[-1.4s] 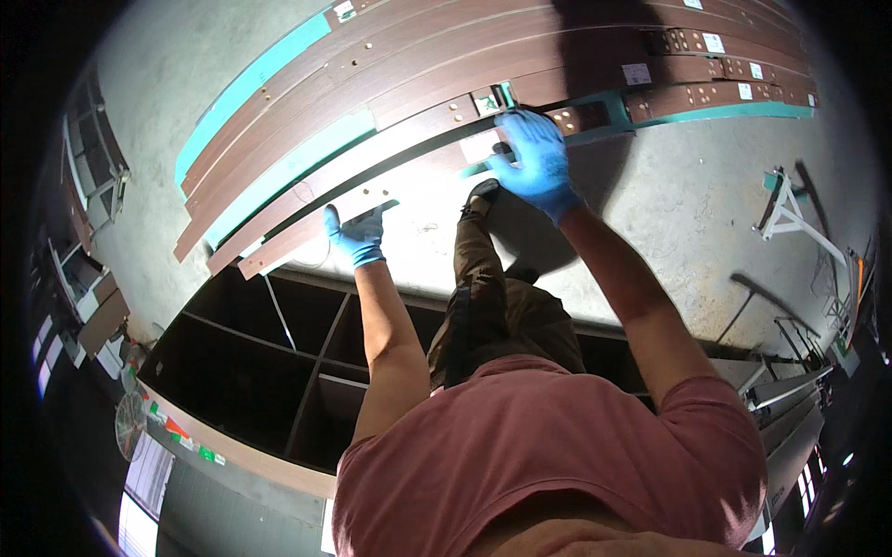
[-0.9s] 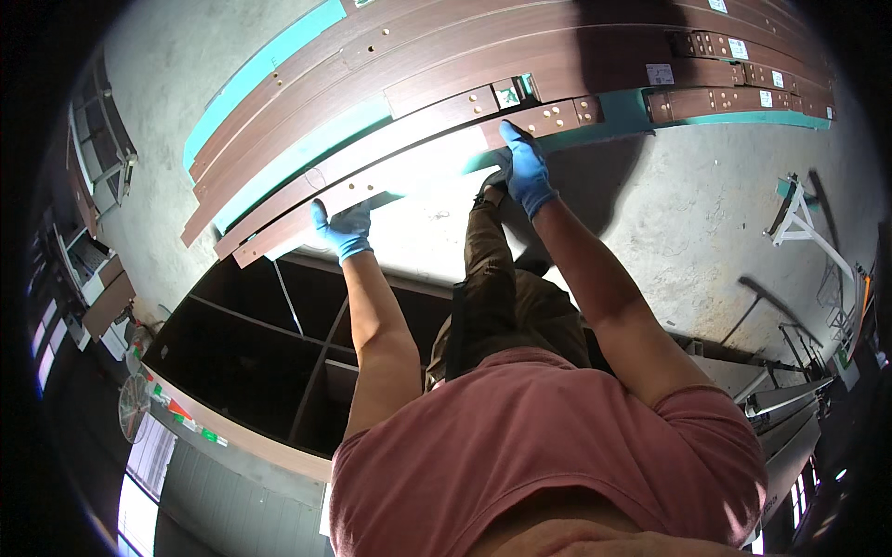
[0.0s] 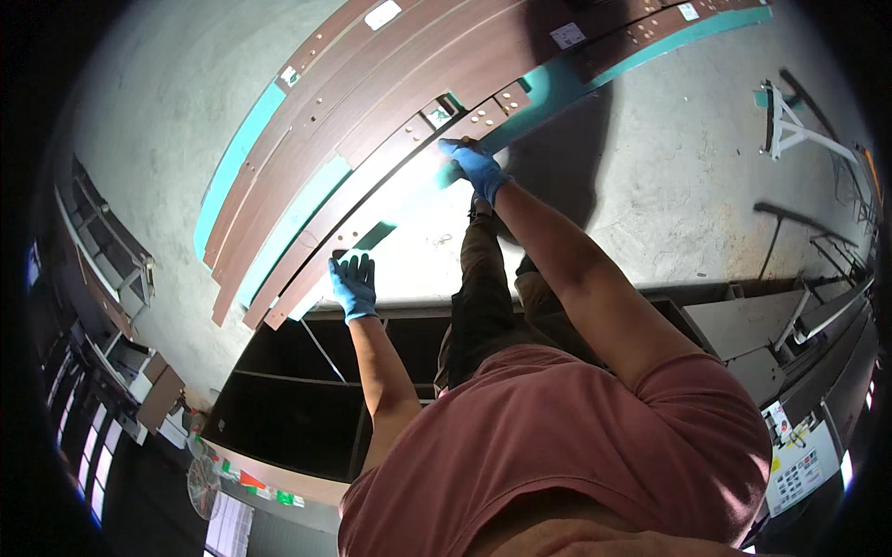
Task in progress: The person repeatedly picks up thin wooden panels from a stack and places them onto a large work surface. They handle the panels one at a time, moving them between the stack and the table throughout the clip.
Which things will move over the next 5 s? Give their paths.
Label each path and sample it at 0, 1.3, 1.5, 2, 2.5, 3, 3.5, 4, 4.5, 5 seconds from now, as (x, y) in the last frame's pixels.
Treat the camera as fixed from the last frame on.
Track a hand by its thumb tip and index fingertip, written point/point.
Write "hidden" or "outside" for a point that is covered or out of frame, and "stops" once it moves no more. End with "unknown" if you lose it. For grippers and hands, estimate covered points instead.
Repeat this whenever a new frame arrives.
long narrow brown wooden panel: hidden (715, 459) (712, 464) (690, 475) (692, 469) (675, 485) (673, 484) (673, 487) (687, 497) (687, 497)
left hand: (328, 258)/(347, 255) (626, 310)/(617, 295) (637, 320)/(629, 304) (652, 321)/(646, 306) (646, 315)/(638, 307) (627, 287)/(614, 273) (621, 311)/(631, 302) (637, 288)/(625, 275) (647, 295)/(636, 281) (637, 283)/(624, 267)
right hand: (440, 140)/(437, 143) (654, 457)/(659, 470) (673, 447)/(673, 458) (621, 460)/(624, 467) (646, 450)/(649, 460) (611, 474)/(609, 478) (609, 472)/(603, 475) (610, 473)/(604, 477) (637, 478)/(638, 489) (704, 436)/(705, 444)

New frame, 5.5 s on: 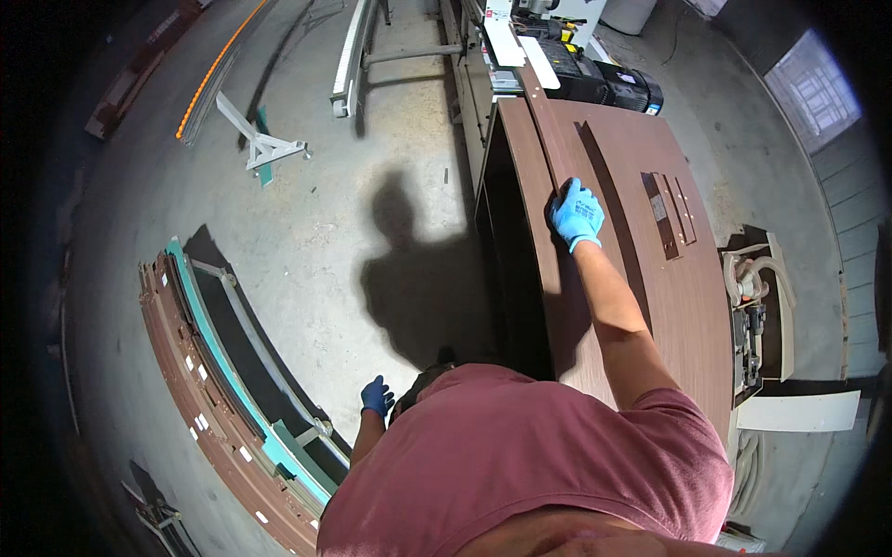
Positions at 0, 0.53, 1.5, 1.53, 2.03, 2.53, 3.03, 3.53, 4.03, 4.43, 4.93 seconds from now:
long narrow brown wooden panel: (552, 139) (587, 213) (627, 269) (627, 269) (618, 236) (612, 218) (612, 211) (617, 211) (622, 219) (622, 216) (616, 211)
left hand: (380, 373)/(383, 377) (388, 351)/(388, 355) (410, 340)/(411, 343) (410, 340)/(411, 342) (403, 346)/(405, 349) (406, 357)/(407, 363) (414, 343)/(412, 348) stops
right hand: (562, 197)/(576, 188) (594, 344)/(624, 312) (632, 419)/(644, 423) (632, 419)/(644, 424) (635, 326)/(672, 305) (645, 313)/(665, 306) (644, 306)/(664, 298) (648, 305)/(669, 294) (644, 308)/(664, 301) (642, 311)/(664, 299) (606, 271)/(631, 243)

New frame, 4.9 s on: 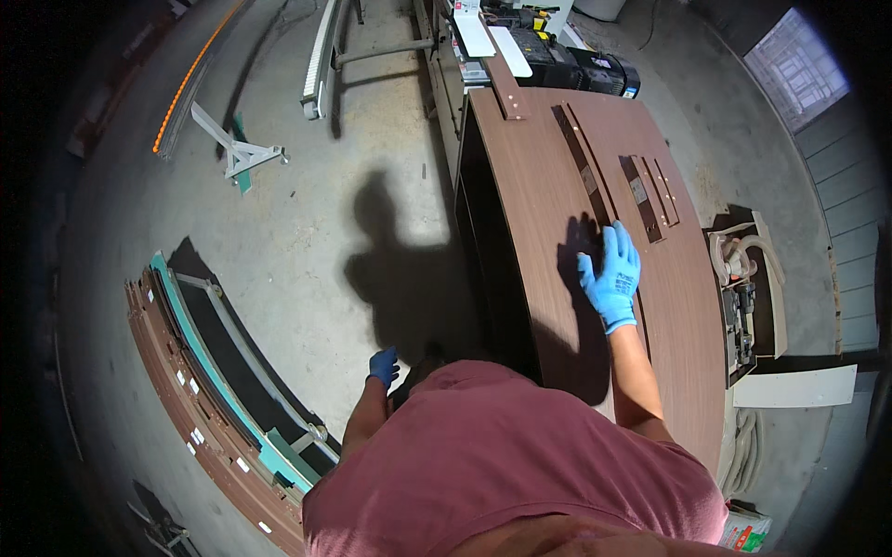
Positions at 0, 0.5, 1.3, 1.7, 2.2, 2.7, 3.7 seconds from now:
long narrow brown wooden panel: (503, 84) (504, 93) (503, 151) (535, 195) (564, 212) (602, 247) (623, 234)
left hand: (394, 344)/(395, 349) (388, 346)/(391, 352) (399, 335)/(399, 341) (409, 335)/(407, 340) (400, 334)/(399, 340) (408, 333)/(409, 338) (391, 338)/(391, 343)
right hand: (584, 255)/(609, 226) (521, 161)/(543, 143) (550, 225)/(570, 199) (582, 355)/(616, 317) (593, 355)/(613, 347) (619, 413)/(633, 416) (616, 321)/(645, 309)

